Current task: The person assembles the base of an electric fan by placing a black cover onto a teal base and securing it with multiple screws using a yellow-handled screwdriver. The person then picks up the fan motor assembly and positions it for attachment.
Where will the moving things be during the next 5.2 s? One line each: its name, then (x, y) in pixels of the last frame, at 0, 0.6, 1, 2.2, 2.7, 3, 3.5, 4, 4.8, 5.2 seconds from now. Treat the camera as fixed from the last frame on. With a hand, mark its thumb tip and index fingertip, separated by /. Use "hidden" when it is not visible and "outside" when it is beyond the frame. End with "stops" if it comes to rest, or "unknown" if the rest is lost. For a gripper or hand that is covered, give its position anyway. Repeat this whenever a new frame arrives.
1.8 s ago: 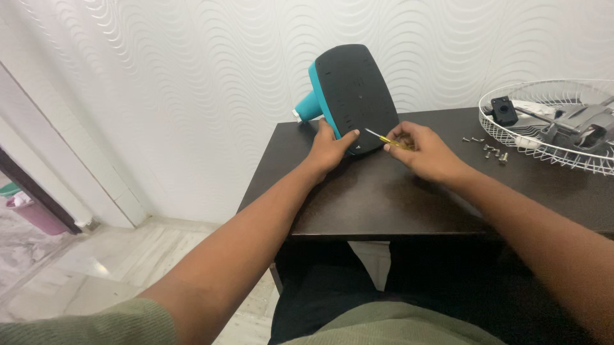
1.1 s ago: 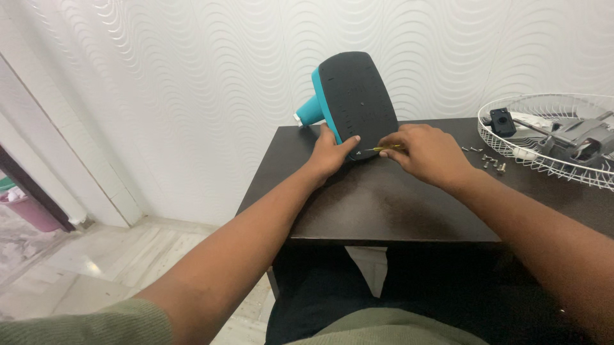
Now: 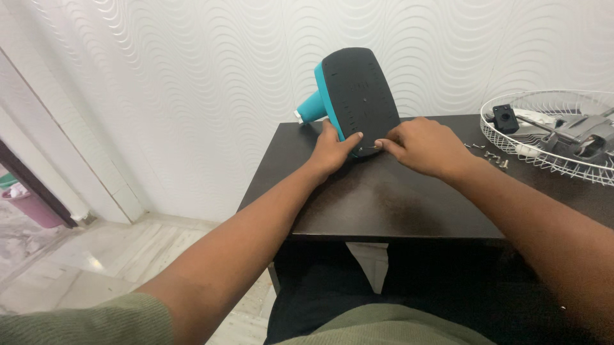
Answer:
right hand: (380, 148)/(390, 147) (378, 150)/(392, 147) (376, 147)/(391, 141) (379, 149)/(387, 140) (380, 151)/(386, 140) (379, 155)/(385, 135) (377, 151)/(382, 142) (378, 153)/(381, 144) (377, 155)/(383, 147) (375, 156)/(383, 153)

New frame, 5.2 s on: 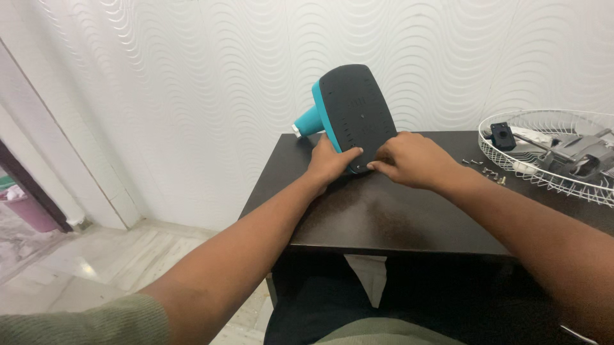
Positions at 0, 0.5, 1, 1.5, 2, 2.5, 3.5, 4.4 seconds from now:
yellow-handled screwdriver: hidden hidden hidden hidden (384, 167) (391, 170) (403, 176) (413, 182)
small silver screw: (359, 167) (359, 167) (358, 167) (360, 166) (362, 170) (360, 171) (343, 164) (343, 164)
left hand: (359, 151)/(341, 136) (359, 151)/(341, 136) (358, 150)/(341, 135) (360, 150)/(342, 134) (357, 141)/(346, 140) (353, 143)/(345, 150) (343, 127)/(336, 134) (324, 121)/(323, 121)
right hand: (373, 169)/(381, 166) (373, 169)/(378, 164) (370, 171)/(373, 166) (374, 168)/(383, 173) (381, 175)/(377, 167) (374, 176)/(372, 171) (396, 184)/(404, 176) (462, 161)/(462, 161)

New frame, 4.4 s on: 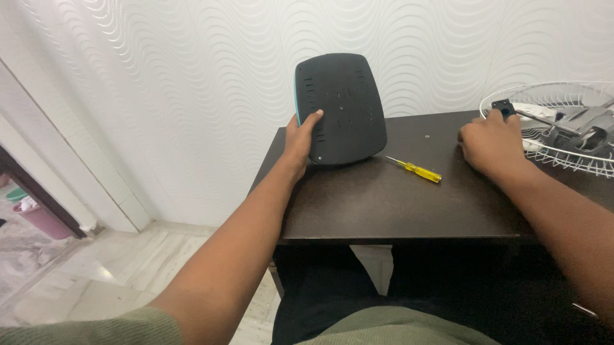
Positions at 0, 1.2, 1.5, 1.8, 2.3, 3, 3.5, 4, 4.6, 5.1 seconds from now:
teal fan base with black cover: (341, 108) (354, 106) (354, 107) (356, 105) (361, 106) stops
left hand: (319, 112)/(318, 112) (344, 140)/(329, 121) (346, 142)/(330, 120) (347, 141)/(334, 124) (351, 141)/(339, 127) (353, 144)/(341, 128) stops
right hand: (464, 145)/(465, 144) (418, 142)/(420, 143) (415, 134)/(415, 138) (406, 146)/(407, 142) (402, 151)/(403, 147) (403, 153)/(405, 148) (402, 152)/(406, 148) (405, 151)/(406, 147) (404, 151)/(410, 152) (406, 142)/(414, 145)

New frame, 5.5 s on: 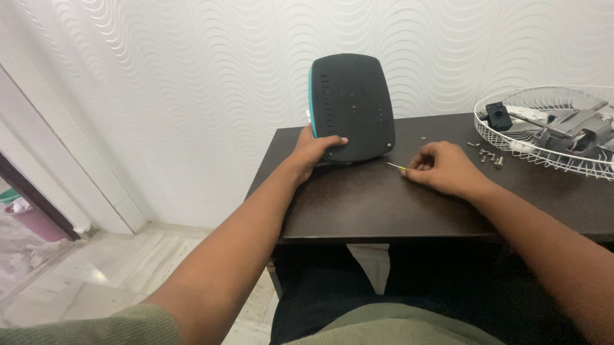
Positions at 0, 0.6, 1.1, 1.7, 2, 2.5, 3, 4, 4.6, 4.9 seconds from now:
yellow-handled screwdriver: (408, 171) (429, 142) (427, 143) (426, 145) (427, 149) (423, 151) (419, 149) (419, 146) (425, 144) (425, 144)
right hand: (406, 171)/(412, 168) (419, 145)/(420, 138) (421, 143)/(420, 139) (419, 144)/(421, 140) (412, 150)/(421, 145) (410, 154)/(421, 145) (411, 155)/(424, 144) (410, 147)/(422, 145) (422, 144)/(426, 142) (420, 143)/(423, 141)

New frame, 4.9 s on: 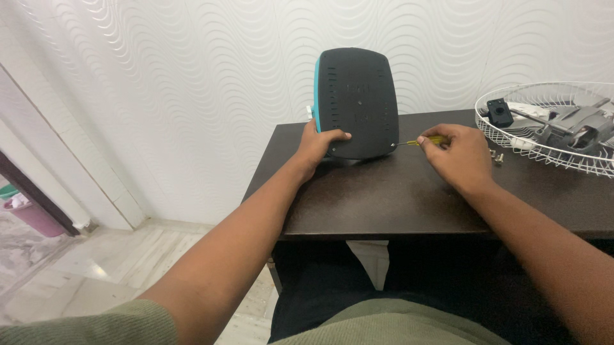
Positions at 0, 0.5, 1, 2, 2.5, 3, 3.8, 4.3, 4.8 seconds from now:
yellow-handled screwdriver: (425, 141) (425, 142) (416, 141) (414, 140) (414, 141) (409, 141) (414, 139) (411, 141) (405, 145)
right hand: (420, 140)/(424, 138) (418, 140)/(425, 139) (409, 152)/(416, 141) (410, 149)/(417, 136) (409, 149)/(413, 136) (405, 145)/(415, 145) (408, 149)/(410, 139) (405, 151)/(407, 140) (406, 151)/(412, 146)

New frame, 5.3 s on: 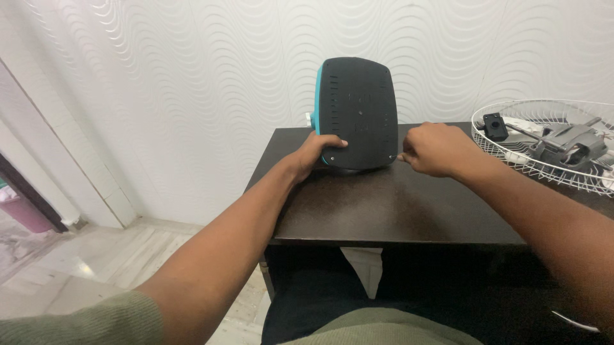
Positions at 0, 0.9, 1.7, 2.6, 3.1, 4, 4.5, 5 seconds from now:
yellow-handled screwdriver: (400, 156) (400, 155) (404, 157) (438, 167) (438, 167) (438, 167) (438, 167) (410, 169)
left hand: (344, 143)/(342, 136) (343, 144)/(337, 132) (343, 144)/(339, 133) (335, 120)/(340, 128) (338, 122)/(337, 129) (340, 121)/(339, 128) (351, 148)/(347, 132) (349, 147)/(338, 129)
right hand: (401, 160)/(414, 159) (401, 155)/(410, 162) (406, 156)/(412, 168) (446, 148)/(452, 144) (473, 153)/(473, 151) (470, 161)/(457, 156) (436, 163)/(435, 159) (413, 162)/(414, 159)

